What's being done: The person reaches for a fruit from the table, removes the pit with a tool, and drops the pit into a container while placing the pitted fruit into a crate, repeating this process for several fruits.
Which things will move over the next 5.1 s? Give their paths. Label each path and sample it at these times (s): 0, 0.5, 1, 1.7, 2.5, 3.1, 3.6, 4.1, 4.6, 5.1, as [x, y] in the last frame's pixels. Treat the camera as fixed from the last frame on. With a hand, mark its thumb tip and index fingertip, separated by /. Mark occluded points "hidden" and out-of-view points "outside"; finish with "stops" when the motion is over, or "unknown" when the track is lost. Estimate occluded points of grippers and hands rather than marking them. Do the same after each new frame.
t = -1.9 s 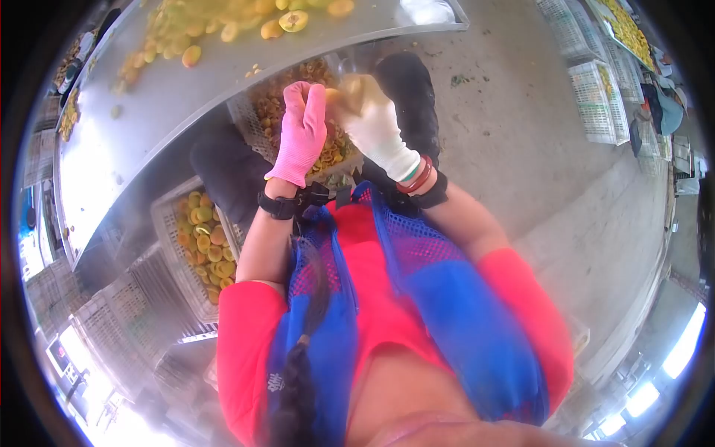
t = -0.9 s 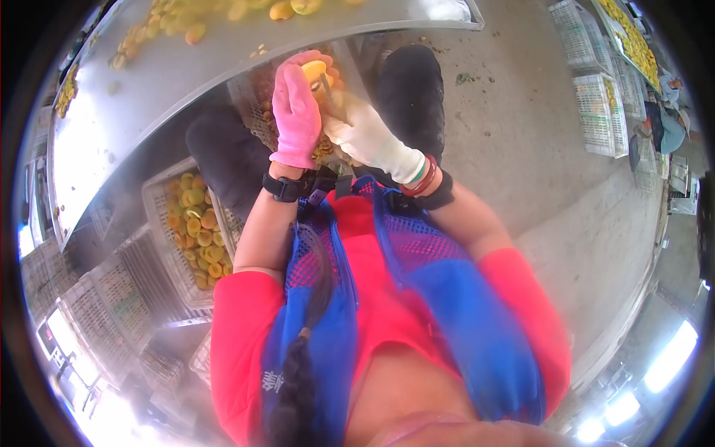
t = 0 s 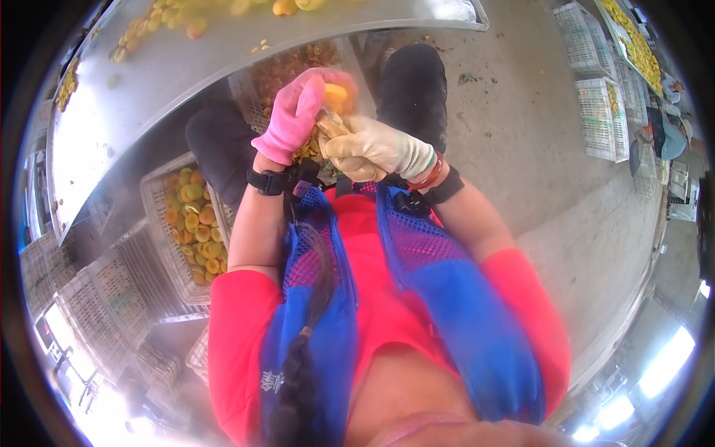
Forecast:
wooden-handled pitting knife: [333, 123] [313, 119] [331, 94] [319, 98] [328, 77] [344, 82] [336, 53] [350, 74] [356, 83] [341, 97]
yellow peach half: [334, 97] [281, 87] [259, 112] [274, 159] hidden hidden hidden hidden hidden hidden
yellow peach half: hidden hidden hidden hidden hidden [253, 0] [280, 11] [332, 48] [349, 50] [336, 68]
left hand: [312, 74]/[345, 82] [249, 62]/[295, 59] [233, 81]/[283, 69] [273, 137]/[301, 137] [185, 93]/[176, 82] [260, 3]/outside outside [315, 41]/[328, 20] [335, 42]/[357, 37] [315, 42]/[344, 51]
right hand: [329, 151]/[334, 150] [309, 143]/[305, 139] [320, 106]/[324, 98] [318, 121]/[302, 97] [326, 98]/[327, 86] [335, 93]/[334, 88] [325, 83]/[322, 74] [334, 87]/[328, 85] [335, 101]/[325, 92] [324, 153]/[308, 128]

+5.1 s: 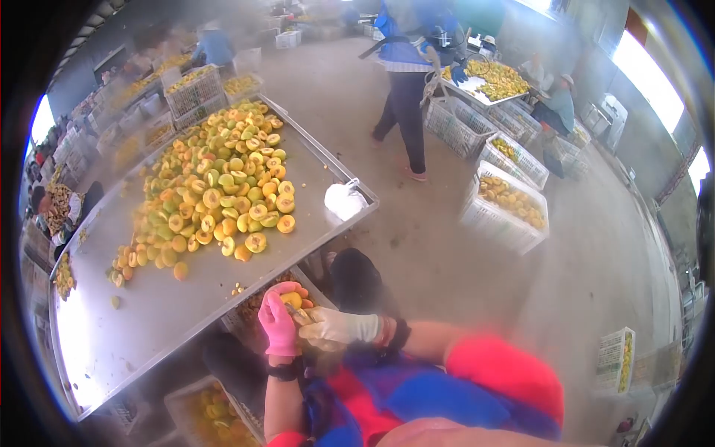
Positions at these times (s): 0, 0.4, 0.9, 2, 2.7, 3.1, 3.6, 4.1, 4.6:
wooden-handled pitting knife: [302, 317] [304, 324] [307, 336] [306, 259] [300, 165] [273, 160] [261, 199] [255, 212] [255, 210]
yellow peach half: [292, 301] [292, 305] [301, 321] hidden hidden hidden hidden hidden hidden
pile of peach halves: [218, 184] [218, 184] [218, 184] [218, 184] [227, 192] [236, 200] [229, 223] [207, 221] [200, 202]
left hand: [272, 289]/[292, 287] [275, 297]/[294, 294] [282, 306]/[300, 308] [187, 362]/[178, 360] [214, 186]/[201, 172] [223, 180]/[216, 174] [234, 216]/[224, 209] [245, 261]/[232, 249] unknown
right hand: [307, 353]/[291, 342] [302, 341]/[296, 338] [307, 353]/[306, 359] [304, 273]/[306, 263] [296, 174]/[302, 172] [269, 164]/[272, 156] [263, 202]/[264, 198] [252, 214]/[261, 215] [254, 222]/[261, 218]

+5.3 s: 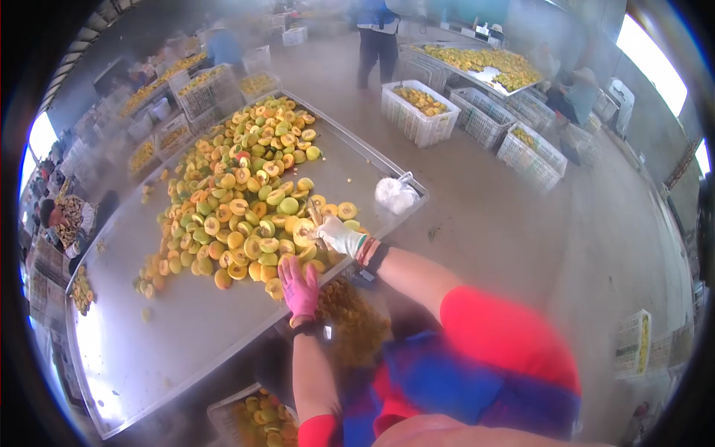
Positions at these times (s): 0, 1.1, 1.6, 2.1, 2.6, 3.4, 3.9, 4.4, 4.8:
wooden-handled pitting knife: [316, 217] [358, 321] [372, 315] [369, 323] [370, 321] [377, 331] [374, 330] [373, 328] [383, 322]
orange peach half: hidden [319, 336] [341, 325] [334, 324] [353, 309] [366, 312] [268, 401] hidden hidden
yellow-green peach half: hidden hidden hidden hidden hidden hidden hidden [280, 294] [271, 282]
pile of peach halves: [244, 201] [313, 272] stops
left hand: [312, 269]/[293, 257] [295, 338]/[314, 321] [334, 328]/[326, 310] [339, 324]/[323, 312] [338, 310]/[337, 304] [348, 312]/[355, 300] [262, 397]/[249, 398] [264, 337]/[245, 335] [279, 283]/[261, 286]
right hand: [307, 235]/[311, 231] [358, 340]/[351, 329] [371, 329]/[364, 323] [372, 335]/[369, 328] [371, 333]/[373, 324] [383, 347]/[382, 346] [377, 343]/[373, 340] [379, 340]/[375, 337] [385, 334]/[384, 332]

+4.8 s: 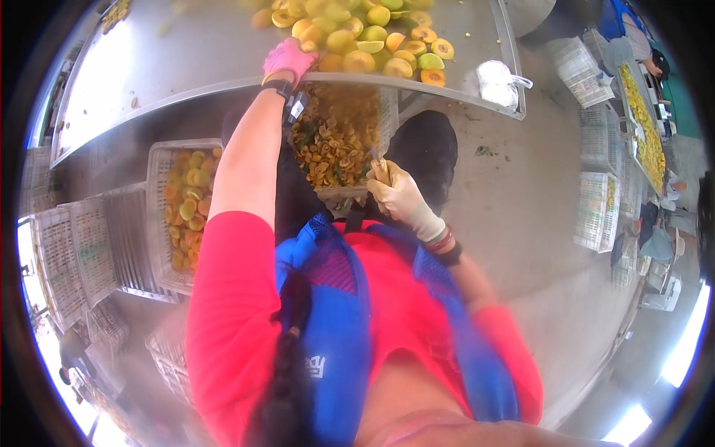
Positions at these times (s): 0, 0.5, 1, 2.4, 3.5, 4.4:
wooden-handled pitting knife: [380, 169] [371, 138] [371, 144] [367, 168] [353, 149] [389, 145]
yellow-green peach half: [308, 45] [343, 99] [383, 121] [377, 146] hidden hidden
yellow peach half: hidden [336, 66] [336, 66] [336, 66] [336, 66] [351, 61]
left hand: [316, 52]/[296, 45] [338, 80]/[358, 78] [360, 105]/[381, 101] [366, 126]/[386, 129] [180, 168]/[164, 172] [358, 59]/[352, 52]
right hand: [370, 182]/[371, 180] [362, 157]/[364, 148] [364, 167]/[369, 143] [357, 192]/[351, 186] [351, 166]/[359, 157] [377, 161]/[383, 153]

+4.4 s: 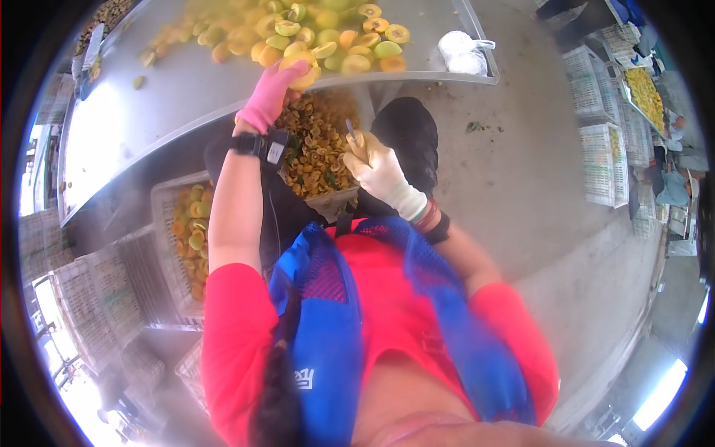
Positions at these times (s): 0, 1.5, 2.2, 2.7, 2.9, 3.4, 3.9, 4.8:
wooden-handled pitting knife: [355, 140] [335, 157] [327, 163] [323, 166] [323, 153] [332, 151] [327, 155] [328, 150]
yellow peach half: [301, 70] [329, 125] [316, 124] hidden hidden hidden hidden hidden
orange peach half: hidden hidden hidden [289, 80] [289, 80] [280, 82] [269, 83] [291, 127]
left hand: [305, 67]/[302, 62] [303, 113]/[328, 103] [289, 106]/[316, 107] [177, 240]/[169, 249] [181, 182]/[172, 181] [310, 74]/[292, 74] [252, 75]/[281, 72] [268, 124]/[294, 104]
right hand: [346, 158]/[351, 149] [324, 171]/[327, 161] [320, 190]/[319, 190] [321, 179]/[325, 177] [321, 168]/[324, 164] [329, 164]/[336, 159] [323, 172]/[329, 173] [321, 162]/[332, 150]

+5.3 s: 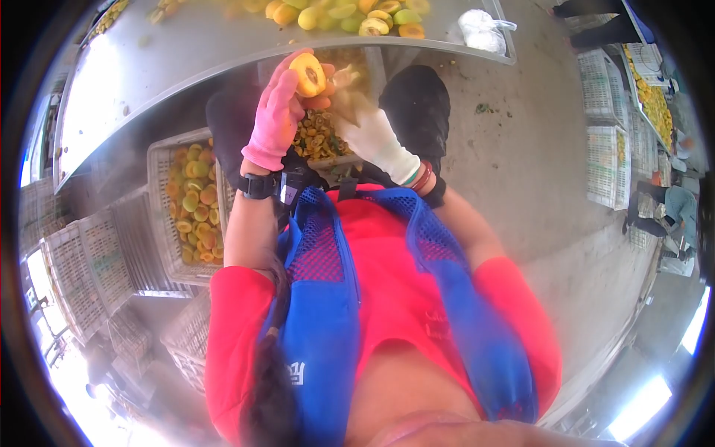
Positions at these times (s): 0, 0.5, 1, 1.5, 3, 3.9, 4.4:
wooden-handled pitting knife: [344, 103] [346, 103] [343, 107] [336, 113] [356, 104] [341, 91] [332, 84]
orange peach half: [307, 75] [312, 78] [326, 87] [333, 82] hidden hidden hidden
yellow peach half: hidden hidden hidden hidden [309, 18] [312, 53] [294, 66]
left hand: [286, 68]/[310, 52] [303, 82]/[312, 52] [316, 70]/[324, 55] [311, 64]/[333, 62] [316, 29]/[310, 9] [276, 35]/[324, 41] [263, 52]/[302, 40]
right hand: [334, 117]/[345, 111] [339, 115]/[342, 112] [336, 124]/[336, 110] [328, 136]/[323, 128] [355, 130]/[353, 127] unknown

